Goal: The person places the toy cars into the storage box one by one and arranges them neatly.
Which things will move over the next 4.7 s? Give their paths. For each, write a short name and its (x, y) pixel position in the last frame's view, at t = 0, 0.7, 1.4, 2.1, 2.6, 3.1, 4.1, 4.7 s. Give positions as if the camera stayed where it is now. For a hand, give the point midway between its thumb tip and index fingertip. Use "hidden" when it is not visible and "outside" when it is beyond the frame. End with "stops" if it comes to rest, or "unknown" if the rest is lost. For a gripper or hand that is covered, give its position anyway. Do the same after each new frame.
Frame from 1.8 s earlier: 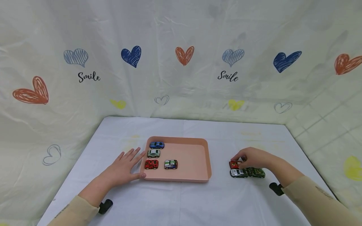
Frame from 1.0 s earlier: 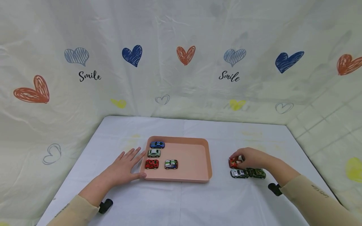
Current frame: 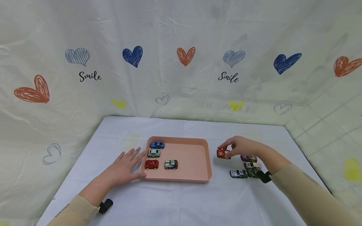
orange-red toy car: (223, 153) (196, 148) (175, 148) (171, 153) stops
right hand: (226, 154) (199, 148) (177, 147) (173, 152) (174, 154) (174, 153) (184, 145) (206, 149)

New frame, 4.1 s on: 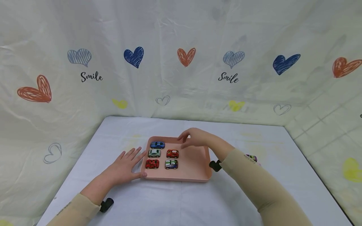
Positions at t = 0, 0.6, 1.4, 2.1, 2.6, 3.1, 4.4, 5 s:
white and green toy police car: (237, 173) (237, 173) (237, 173) (238, 171) (238, 171) (236, 168) (206, 143) (184, 140)
right hand: (184, 145) (206, 149) (239, 162) (242, 173) (242, 175) (240, 172) (210, 145) (188, 143)

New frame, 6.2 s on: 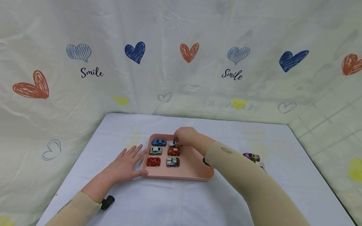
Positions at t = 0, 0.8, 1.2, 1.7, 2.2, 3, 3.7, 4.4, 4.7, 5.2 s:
right hand: (180, 144) (182, 144) (180, 144) (181, 144) (181, 143) (181, 143) (181, 142) (191, 137) (201, 140) (227, 148)

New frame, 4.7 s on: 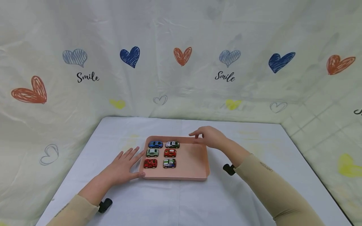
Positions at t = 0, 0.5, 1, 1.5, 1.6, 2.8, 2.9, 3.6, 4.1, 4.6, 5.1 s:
purple toy car: (246, 156) (246, 156) (246, 156) (246, 156) (246, 155) (244, 152) (243, 151) (222, 149) (202, 151) (192, 158) (190, 162)
right hand: (196, 140) (221, 147) (243, 152) (251, 154) (251, 155) (247, 153) (246, 152) (226, 148) (206, 152) (195, 159) (193, 164)

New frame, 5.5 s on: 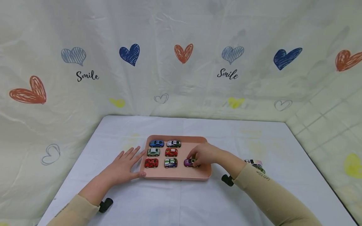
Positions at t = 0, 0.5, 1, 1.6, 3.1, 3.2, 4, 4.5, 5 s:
white and pink toy car: (254, 163) (254, 163) (254, 163) (254, 163) (251, 162) (251, 162) (250, 160) (244, 158) (229, 152)
right hand: (195, 164) (195, 161) (201, 153) (224, 154) (257, 163) (257, 163) (255, 160) (247, 158) (233, 152)

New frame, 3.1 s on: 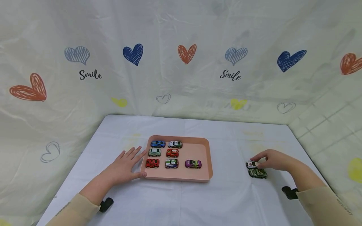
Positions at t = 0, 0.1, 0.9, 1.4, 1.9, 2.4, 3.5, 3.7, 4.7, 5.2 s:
white and pink toy car: (253, 164) (254, 164) (253, 162) (246, 160) (231, 154) (212, 150) (193, 152) stops
right hand: (259, 165) (259, 165) (257, 163) (249, 161) (235, 154) (216, 149) (195, 154) (197, 154) (197, 152) (205, 150)

